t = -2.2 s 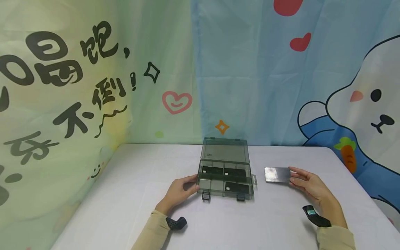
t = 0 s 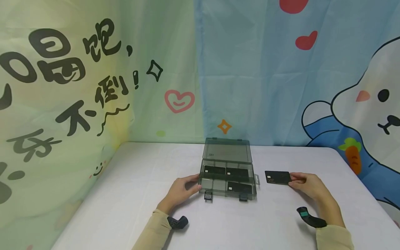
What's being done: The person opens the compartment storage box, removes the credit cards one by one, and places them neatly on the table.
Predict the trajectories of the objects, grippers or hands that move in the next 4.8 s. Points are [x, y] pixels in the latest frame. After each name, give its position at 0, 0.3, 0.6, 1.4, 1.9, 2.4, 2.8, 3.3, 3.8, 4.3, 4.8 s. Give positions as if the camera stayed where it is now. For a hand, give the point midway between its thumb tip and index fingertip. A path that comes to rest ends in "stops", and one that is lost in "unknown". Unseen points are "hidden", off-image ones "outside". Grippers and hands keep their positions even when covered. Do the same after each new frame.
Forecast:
right hand: [291, 177] [292, 177] [292, 178] [289, 175] [269, 172] [256, 176] [250, 181] [247, 185] stops

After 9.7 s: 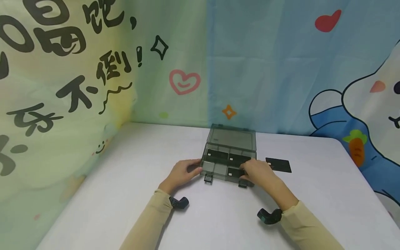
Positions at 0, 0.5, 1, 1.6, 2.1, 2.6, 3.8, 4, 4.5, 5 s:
black credit card: [239, 174] [239, 174] [239, 173] [240, 172] [240, 174] [240, 174] [241, 172] [244, 171] [257, 167] [277, 170]
right hand: [245, 173] [246, 174] [246, 174] [245, 171] [246, 171] [249, 170] [254, 165] [257, 164] [269, 161] [289, 163]

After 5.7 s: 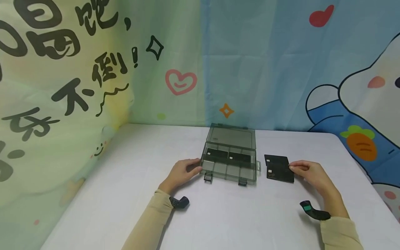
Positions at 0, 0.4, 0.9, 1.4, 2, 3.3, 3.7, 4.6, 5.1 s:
right hand: [290, 165] [290, 166] [291, 168] [289, 168] [291, 169] [289, 174] [289, 174] [273, 158] [243, 148]

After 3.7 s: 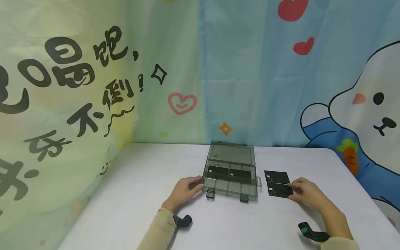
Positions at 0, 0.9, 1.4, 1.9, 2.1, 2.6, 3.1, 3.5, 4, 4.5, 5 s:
right hand: [290, 190] [273, 174] [243, 164] [230, 167] [229, 168] [228, 170] [228, 169] stops

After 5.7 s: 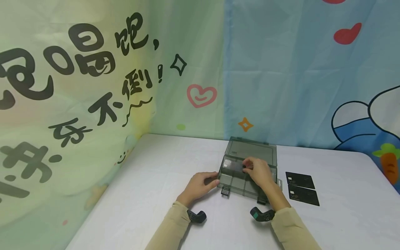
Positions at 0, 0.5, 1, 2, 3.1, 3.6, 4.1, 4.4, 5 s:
black credit card: [234, 166] [235, 166] [235, 166] [238, 160] [241, 157] [249, 162] [262, 172] [286, 170] [327, 175]
right hand: [247, 166] [246, 165] [245, 166] [248, 160] [252, 156] [262, 161] [276, 168] [300, 167] [344, 174]

